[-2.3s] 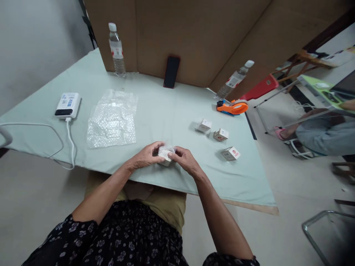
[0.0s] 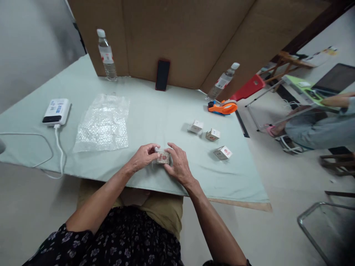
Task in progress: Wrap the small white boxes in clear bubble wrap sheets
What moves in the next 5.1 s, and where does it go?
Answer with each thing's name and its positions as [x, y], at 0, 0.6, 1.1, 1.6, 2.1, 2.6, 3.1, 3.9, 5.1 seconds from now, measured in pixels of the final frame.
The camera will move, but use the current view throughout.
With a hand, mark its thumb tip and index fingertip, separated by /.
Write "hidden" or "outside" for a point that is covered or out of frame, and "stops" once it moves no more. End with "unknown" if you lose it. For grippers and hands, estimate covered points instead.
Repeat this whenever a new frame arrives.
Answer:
small white box in bubble wrap: [163, 157] [183, 124] [183, 122] [184, 126] stops
small white box with red logo: [223, 153] [223, 153] [223, 153] [223, 153] [223, 153] [223, 153] [223, 153] [223, 153] [144, 149]
clear bubble wrap sheet: [103, 128] [103, 128] [103, 128] [103, 129] [105, 131] [132, 143] [136, 150] [143, 150] [146, 151]
left hand: [161, 155]/[162, 148] [161, 154]/[164, 148] [160, 153]/[164, 150] [122, 146]/[123, 139] [114, 148]/[116, 149] [137, 163]/[142, 165] [129, 142]/[128, 133] [142, 162]/[145, 151] [133, 172]/[139, 170]
right hand: [166, 163]/[163, 151] [182, 126]/[185, 120] [183, 126]/[185, 118] unknown

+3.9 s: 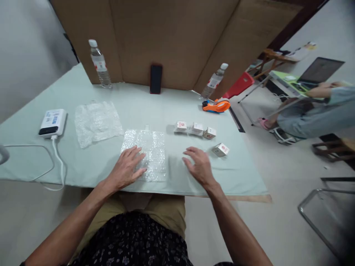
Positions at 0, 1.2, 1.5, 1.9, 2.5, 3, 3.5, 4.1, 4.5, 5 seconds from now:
small white box with red logo: [221, 150] [143, 153] [142, 155] [138, 156] [140, 156] [141, 158] [140, 157] [138, 159] hidden hidden
clear bubble wrap sheet: [143, 154] [146, 155] [143, 154] [146, 147] stops
left hand: [143, 166]/[144, 155] [134, 177]/[140, 175] [136, 175]/[140, 175] [137, 157]/[140, 157] [142, 152]/[143, 153] [140, 158]/[137, 160] [141, 155]/[138, 158] [142, 154]/[137, 158] [128, 155]/[126, 152] [130, 158]/[122, 162]
right hand: [187, 157]/[184, 153] [148, 158]/[146, 146] [149, 159]/[146, 148] [151, 163]/[150, 150] [150, 155]/[152, 158] [151, 156]/[153, 159] [149, 155]/[152, 157] [147, 165]/[142, 161] [142, 162]/[142, 160] [142, 162]/[142, 159]

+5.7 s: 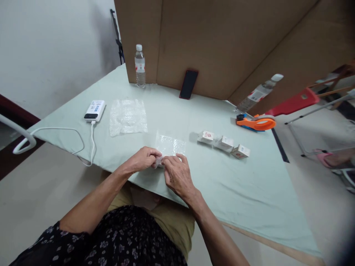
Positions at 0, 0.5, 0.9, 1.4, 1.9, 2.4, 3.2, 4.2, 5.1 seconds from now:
clear bubble wrap sheet: [170, 149] [171, 154] [172, 154] [165, 148] [165, 147] [165, 151] [167, 153] [163, 159] [165, 157]
left hand: [156, 160]/[163, 160] [161, 159]/[164, 160] [162, 160]/[164, 160] [162, 163]/[167, 158] [163, 157]/[164, 154] [162, 159]/[166, 155] [162, 158]/[165, 153] [161, 164]/[164, 150] [162, 162]/[167, 144]
right hand: [169, 169]/[162, 166] [187, 167]/[190, 162] [176, 162]/[182, 156] [166, 162]/[164, 155] [166, 163]/[163, 160] [173, 153]/[173, 148] [165, 147]/[167, 149] [163, 156]/[164, 158] [161, 166]/[169, 146]

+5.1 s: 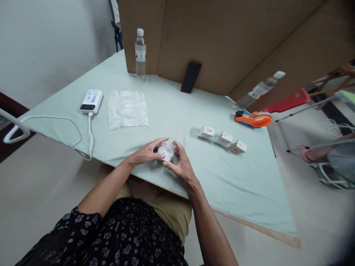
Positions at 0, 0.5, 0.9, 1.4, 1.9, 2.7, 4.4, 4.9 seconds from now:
small white box with red logo: [166, 153] [165, 152] [165, 152] [165, 151] [166, 153] [220, 151] stops
small white box with red logo: [239, 147] [239, 147] [239, 147] [239, 147] [239, 147] [239, 147] hidden [161, 146]
clear bubble wrap sheet: [166, 151] [165, 150] [165, 151] [165, 150] [166, 151] [219, 151] stops
clear bubble wrap sheet: [128, 109] [128, 109] [128, 109] [128, 109] [128, 109] [128, 109] [163, 143] [161, 140]
left hand: [164, 156]/[168, 138] [163, 157]/[164, 137] [163, 154]/[165, 135] [164, 151]/[165, 136] [163, 151]/[164, 136] [167, 160]/[170, 148] [152, 164]/[156, 157] [147, 164]/[154, 162]
right hand: [163, 160]/[170, 141] [166, 155]/[173, 139] [169, 139]/[170, 132] [167, 153]/[164, 142] [163, 159]/[170, 138] [216, 153]/[227, 141] unknown

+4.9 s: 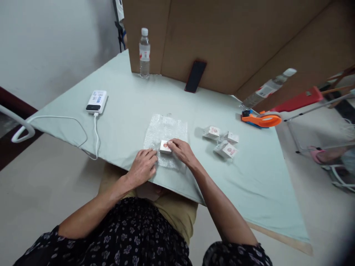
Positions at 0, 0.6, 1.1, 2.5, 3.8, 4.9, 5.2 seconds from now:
small white box with red logo: [166, 147] [167, 146] [167, 145] [165, 152] [164, 156] [169, 156] [170, 157]
clear bubble wrap sheet: [166, 140] [165, 143] [166, 138] [169, 141] [175, 142] [174, 145] [171, 141]
left hand: [152, 164]/[158, 163] [151, 164]/[156, 164] [158, 154]/[160, 156] [159, 150]/[159, 147] [163, 151]/[165, 149] [168, 154]/[168, 154] [166, 156]/[168, 154]
right hand: [168, 142]/[167, 146] [167, 150]/[168, 140] [168, 150]/[169, 139] [166, 158]/[163, 154] [166, 162]/[164, 157] [179, 155]/[186, 145] [172, 151]/[177, 141]

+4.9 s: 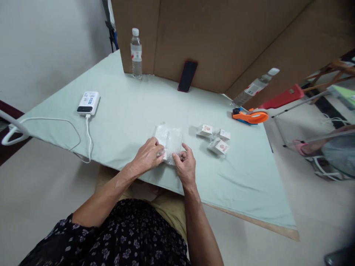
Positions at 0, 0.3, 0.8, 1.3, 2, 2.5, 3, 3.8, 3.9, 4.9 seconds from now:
clear bubble wrap sheet: [169, 144] [166, 140] [163, 140] [163, 144] [165, 141] [163, 152] stops
left hand: [163, 153]/[163, 153] [161, 155]/[163, 153] [162, 154]/[163, 142] [160, 154]/[163, 141] [160, 153]/[164, 149] [161, 155]/[163, 147] [160, 157]/[164, 147] [164, 151]/[164, 139] [164, 152]/[163, 138] [161, 147]/[161, 136]
right hand: [174, 153]/[181, 143] [166, 150]/[172, 139] [164, 157]/[163, 140] [172, 150]/[173, 137] [163, 136]/[164, 135] [164, 156]/[161, 153] [162, 152]/[162, 150] [165, 154]/[169, 141] [166, 153]/[169, 141] [163, 150]/[160, 146]

